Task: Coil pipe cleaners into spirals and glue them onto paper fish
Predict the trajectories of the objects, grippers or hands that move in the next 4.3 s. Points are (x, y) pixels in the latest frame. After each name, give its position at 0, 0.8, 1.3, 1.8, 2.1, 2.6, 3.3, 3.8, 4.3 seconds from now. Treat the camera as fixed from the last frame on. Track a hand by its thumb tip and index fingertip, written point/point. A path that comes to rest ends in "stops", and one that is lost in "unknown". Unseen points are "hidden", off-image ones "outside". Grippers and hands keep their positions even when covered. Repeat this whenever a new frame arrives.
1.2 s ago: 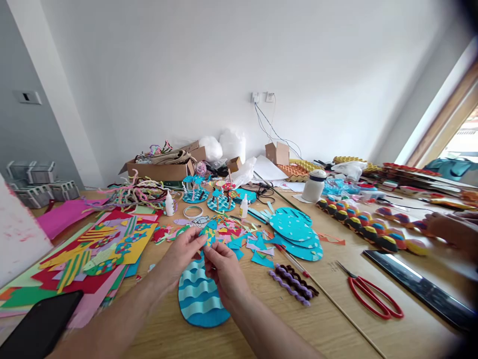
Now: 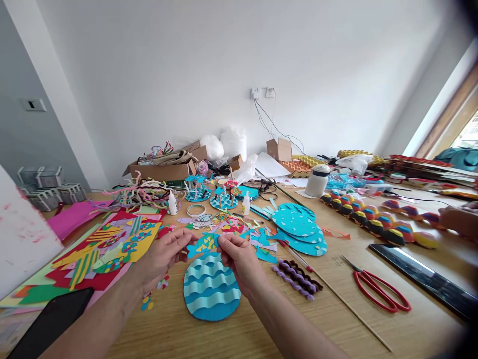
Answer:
blue paper fish: (207, 243) (197, 239) (200, 247) (207, 257) (204, 256) (199, 252) (200, 253) (197, 254) (191, 245)
white glue bottle with yellow label: (246, 204) (246, 204) (246, 204) (246, 204) (246, 204) (246, 204) (238, 212) (229, 220) (239, 238)
left hand: (193, 234)/(198, 240) (198, 235)/(194, 240) (201, 243)/(197, 244) (210, 255)/(205, 255) (206, 254)/(202, 253) (199, 248)/(195, 246) (200, 251)/(195, 249) (200, 255)/(198, 252) (192, 251)/(190, 239)
right hand: (218, 237)/(219, 245) (222, 265)/(224, 269) (300, 286)/(293, 289) (313, 272)/(306, 277) (284, 256)/(280, 256) (252, 215)/(254, 214) unknown

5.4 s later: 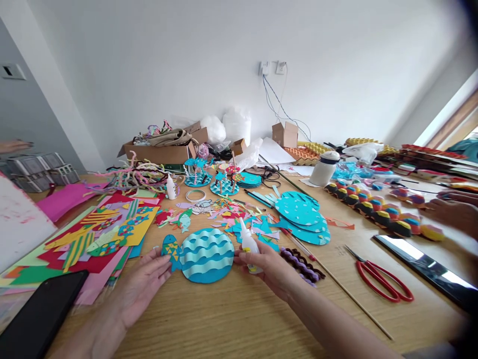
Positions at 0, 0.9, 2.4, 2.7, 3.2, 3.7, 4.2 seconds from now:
blue paper fish: (172, 250) (207, 291) (220, 303) (222, 302) (226, 307) (222, 317) (222, 317)
white glue bottle with yellow label: (250, 250) (242, 287) (294, 283) (306, 279) (291, 294) (262, 282) (259, 272)
left hand: (170, 260)/(166, 250) (216, 285)/(213, 286) (212, 302)/(222, 291) (212, 303)/(225, 293) (216, 305)/(224, 312) (250, 296)/(245, 265) (254, 287)/(252, 261)
right hand: (237, 254)/(239, 247) (230, 291)/(226, 280) (288, 293)/(283, 276) (299, 287)/(297, 270) (283, 300)/(281, 289) (273, 285)/(260, 278) (272, 278)/(266, 274)

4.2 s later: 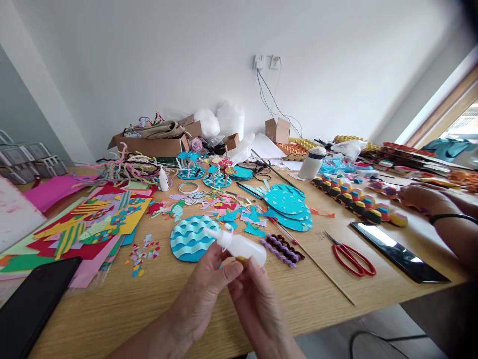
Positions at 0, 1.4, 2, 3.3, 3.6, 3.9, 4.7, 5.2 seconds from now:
white glue bottle with yellow label: (242, 248) (232, 265) (227, 266) (216, 268) (226, 264) (238, 255) (221, 269) (218, 271)
left hand: (238, 263)/(238, 243) (204, 305)/(218, 298) (206, 305)/(218, 302) (209, 299)/(221, 300) (206, 304)/(221, 301) (204, 305)/(218, 301) unknown
right hand: (254, 255)/(250, 253) (224, 272)/(227, 266) (219, 273)/(226, 270) (207, 279)/(214, 275) (216, 274)/(219, 262) (231, 257)/(234, 249) (210, 281)/(220, 275) (207, 279)/(217, 277)

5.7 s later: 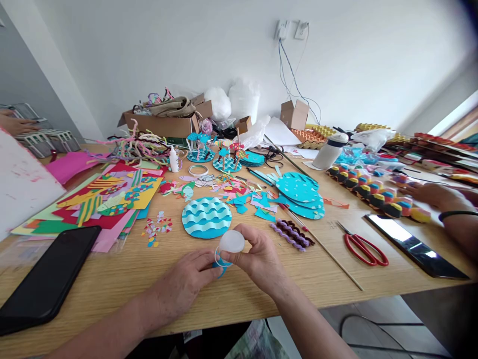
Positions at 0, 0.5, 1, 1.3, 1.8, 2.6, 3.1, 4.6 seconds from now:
white glue bottle with yellow label: (230, 245) (235, 243) (236, 244) (237, 245) (236, 247) (265, 232) (266, 236) (256, 250)
left hand: (222, 274)/(231, 274) (218, 277)/(231, 274) (220, 275)/(233, 273) (220, 276)/(233, 273) (218, 277)/(233, 272) (213, 275)/(226, 274) (210, 274)/(226, 274) (215, 276)/(227, 273)
right hand: (219, 251)/(230, 252) (223, 252)/(232, 248) (225, 254)/(235, 251) (225, 253)/(236, 251) (225, 254)/(235, 250) (270, 229)/(270, 225) (270, 237)/(274, 232) (254, 257)/(255, 241)

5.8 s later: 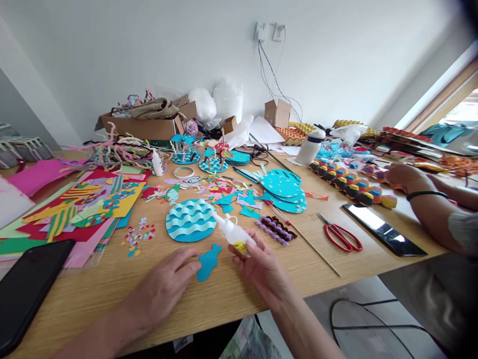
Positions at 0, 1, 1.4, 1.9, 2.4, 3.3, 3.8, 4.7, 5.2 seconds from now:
white glue bottle with yellow label: (235, 235) (147, 210) (152, 202) stops
coiled light purple pipe cleaner: (271, 233) (271, 233) (270, 227) (253, 231) (233, 243) (211, 264) (214, 265) (209, 263) (209, 263)
left hand: (187, 273)/(205, 268) (157, 208)/(160, 209) (163, 204)/(158, 199) (160, 202)/(156, 191) (154, 205)/(147, 195) (193, 264)/(211, 263) (195, 266)/(215, 265) (200, 269)/(213, 266) (201, 268)/(213, 266)
right hand: (246, 243)/(246, 236) (274, 232)/(273, 235) (274, 231)/(273, 237) (267, 240)/(266, 246) (244, 250)/(238, 250) (234, 266)/(224, 270) (233, 266)/(224, 271) (224, 268)/(208, 264) (221, 270)/(209, 265)

